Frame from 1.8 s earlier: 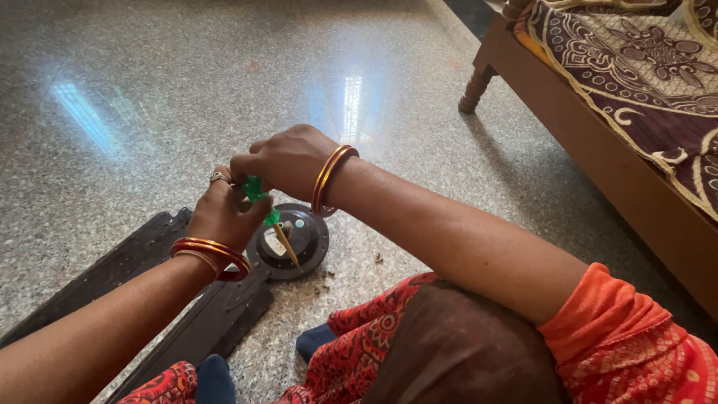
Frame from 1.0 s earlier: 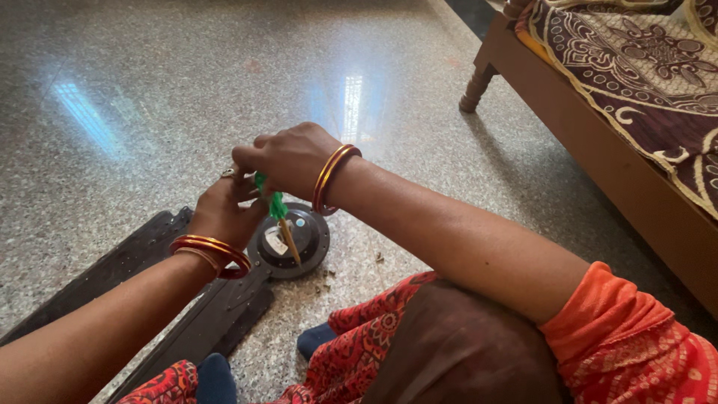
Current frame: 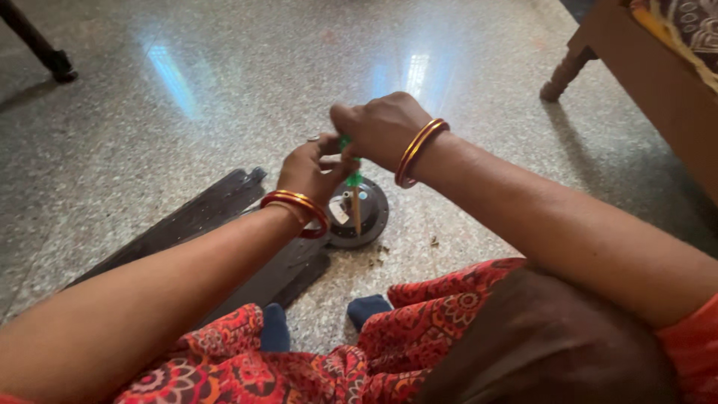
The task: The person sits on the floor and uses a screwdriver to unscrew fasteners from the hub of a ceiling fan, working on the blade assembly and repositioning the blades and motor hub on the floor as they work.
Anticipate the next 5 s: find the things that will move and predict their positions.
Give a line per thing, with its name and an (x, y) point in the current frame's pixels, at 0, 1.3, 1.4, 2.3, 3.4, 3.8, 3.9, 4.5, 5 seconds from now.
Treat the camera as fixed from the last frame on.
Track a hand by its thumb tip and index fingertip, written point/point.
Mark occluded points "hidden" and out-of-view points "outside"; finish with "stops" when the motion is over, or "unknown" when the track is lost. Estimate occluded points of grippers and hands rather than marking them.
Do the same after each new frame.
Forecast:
left hand: (360, 162)/(349, 138) (356, 161)/(341, 142) (359, 167)/(343, 146) (356, 165)/(341, 139) (352, 166)/(334, 126) (353, 161)/(330, 143) (353, 164)/(331, 150) (354, 168)/(336, 137) (348, 162)/(338, 151)
right hand: (342, 152)/(351, 124) (343, 145)/(336, 133) (347, 156)/(344, 134) (337, 157)/(347, 131) (336, 152)/(339, 129) (334, 141)/(335, 132) (341, 154)/(346, 130) (336, 154)/(348, 125) (332, 138)/(336, 128)

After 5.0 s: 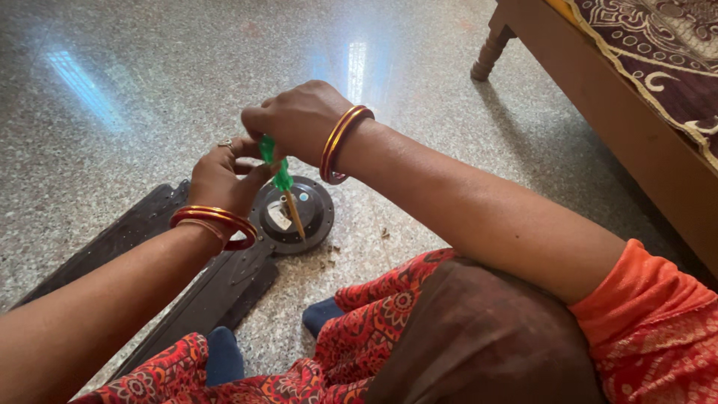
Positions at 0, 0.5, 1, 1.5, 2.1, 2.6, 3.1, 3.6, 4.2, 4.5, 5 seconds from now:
left hand: (282, 166)/(270, 154) (284, 167)/(272, 152) (289, 166)/(269, 156) (292, 164)/(264, 153) (278, 165)/(270, 156) (291, 186)/(280, 162) (296, 178)/(276, 158) (285, 167)/(268, 164) (284, 167)/(271, 157) (285, 174)/(270, 150) (294, 172)/(257, 156)
right hand: (258, 142)/(260, 130) (260, 148)/(258, 135) (264, 164)/(276, 129) (271, 162)/(271, 130) (262, 160)/(264, 134) (267, 165)/(273, 131) (251, 167)/(279, 136) (259, 147)/(252, 134) (266, 171)/(273, 130) (262, 158)/(270, 125) (265, 169)/(260, 145)

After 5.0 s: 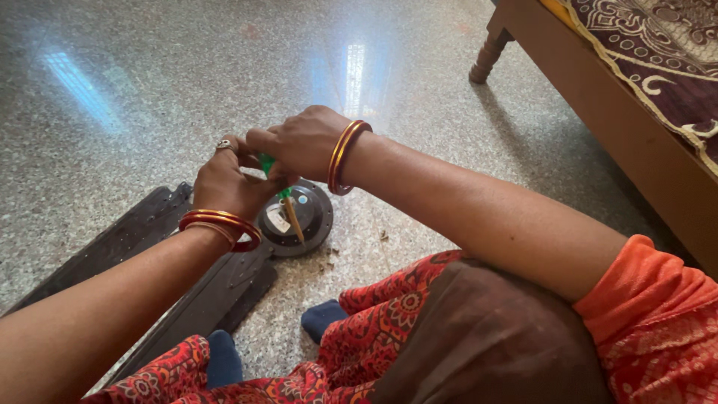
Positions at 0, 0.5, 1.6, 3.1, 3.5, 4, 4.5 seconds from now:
green-handled screwdriver: (284, 194) (282, 194) (284, 202) (280, 203) stops
left hand: (295, 177)/(259, 161) (290, 175)/(266, 169) (292, 185)/(268, 168) (288, 198)/(284, 192) (288, 193)/(271, 192) stops
right hand: (267, 174)/(262, 150) (264, 182)/(266, 142) (267, 189)/(261, 156) (261, 197)/(263, 165) (253, 192)/(270, 156) (244, 197)/(264, 164) (251, 192)/(265, 163)

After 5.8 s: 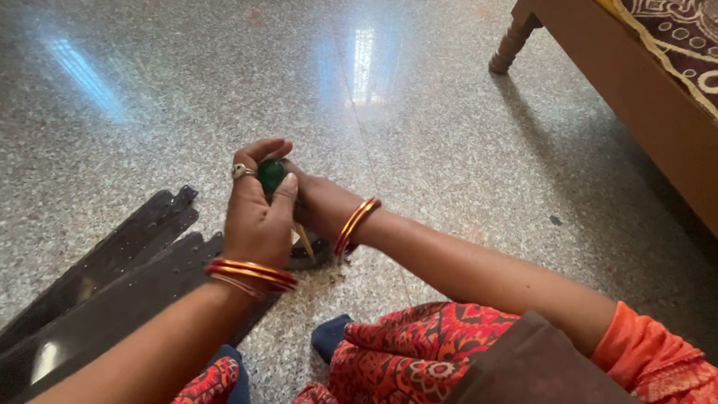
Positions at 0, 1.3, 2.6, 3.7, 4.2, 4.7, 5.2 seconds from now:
green-handled screwdriver: (278, 189) (270, 203) (271, 186) (252, 226) stops
ceiling fan motor hub with attached blade: (307, 245) (307, 245) (297, 215) (294, 218) (297, 218) (306, 224) (308, 232)
left hand: (294, 177)/(280, 148) (292, 182)/(277, 176) (237, 225)/(240, 217) (228, 267)/(232, 261) (231, 262)/(236, 257) (230, 267)/(237, 262) (230, 268)/(237, 263)
right hand: (277, 205)/(271, 168) (274, 244)/(264, 239) (303, 233)/(297, 213) (316, 217)/(292, 215) (304, 217)/(303, 208) (312, 219)/(325, 213) (314, 229)/(333, 215)

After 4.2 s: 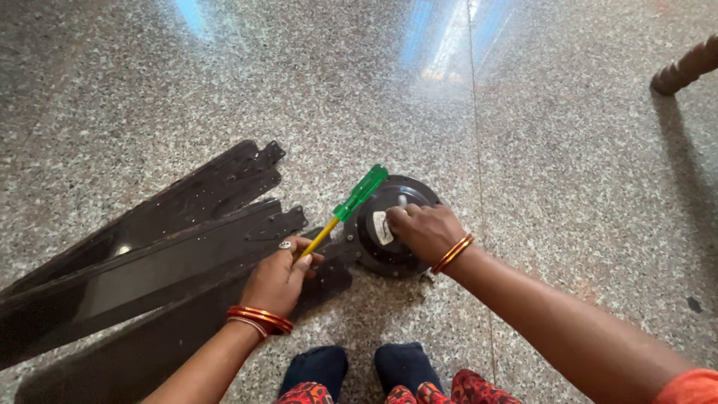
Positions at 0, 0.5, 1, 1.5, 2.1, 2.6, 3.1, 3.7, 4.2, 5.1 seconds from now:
green-handled screwdriver: (339, 215) (338, 220) (337, 220) (336, 221) (336, 222) (336, 223) (343, 228) (354, 232) (361, 226) (379, 213)
ceiling fan motor hub with attached blade: (392, 226) (398, 234) (397, 244) (387, 249) (385, 233) (386, 229) (385, 233) (385, 234) (387, 242) (394, 244)
left hand: (306, 258)/(311, 250) (304, 263)/(311, 257) (304, 264)/(311, 258) (304, 266)/(311, 258) (305, 266)/(311, 258) (305, 269)/(312, 261) (311, 270)/(317, 264) (320, 274)/(326, 268) (332, 268)/(338, 263) (350, 254)/(353, 249)
right hand: (396, 222)/(396, 211) (403, 226)/(418, 223) (403, 239)/(428, 228) (394, 244)/(423, 237) (417, 290)/(414, 221) (439, 284)/(409, 231) (440, 272)/(411, 230) (473, 286)/(458, 243) (477, 256)/(468, 239) (497, 271)/(493, 262)

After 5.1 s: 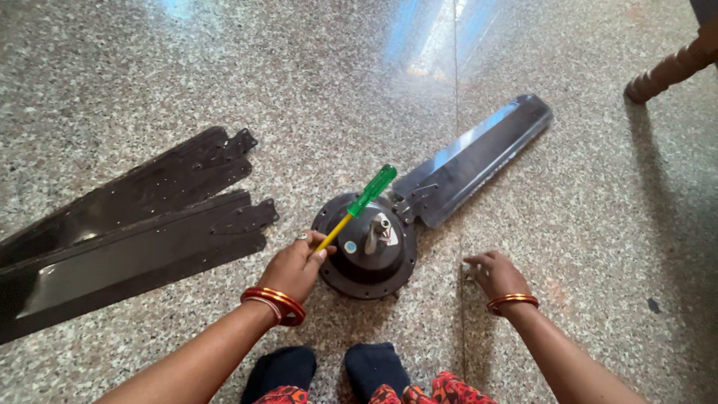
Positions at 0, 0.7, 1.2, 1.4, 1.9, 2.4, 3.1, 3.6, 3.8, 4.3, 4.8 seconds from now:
green-handled screwdriver: (353, 211) (348, 216) (349, 181) (365, 187) (383, 210) (352, 198) (322, 207) (329, 198) (336, 191) (341, 190) (398, 224)
ceiling fan motor hub with attached blade: (366, 244) (370, 249) (366, 262) (366, 262) (366, 262) (366, 262) (360, 245) (351, 231) stops
small metal screw: (466, 269) (465, 276) (407, 220) (366, 241) (382, 249) (395, 255) (396, 252) (397, 250) (399, 252) (392, 259) (378, 258)
left hand: (321, 252)/(325, 247) (319, 257)/(323, 252) (351, 232)/(339, 223) (364, 245)/(352, 229) (356, 256)/(354, 252) (337, 244)/(331, 245) (319, 244)/(309, 254) (324, 236)/(316, 243) (330, 232)/(324, 238) (336, 229)/(326, 237) (374, 258)/(371, 257)
right hand: (470, 271)/(467, 262) (463, 279)/(469, 276) (413, 227)/(415, 219) (372, 246)/(374, 237) (358, 262)/(365, 252) (399, 262)/(399, 253) (390, 262)/(390, 242) (398, 251)/(400, 249) (401, 256)/(400, 250) (397, 264)/(394, 258) (387, 262)/(383, 255)

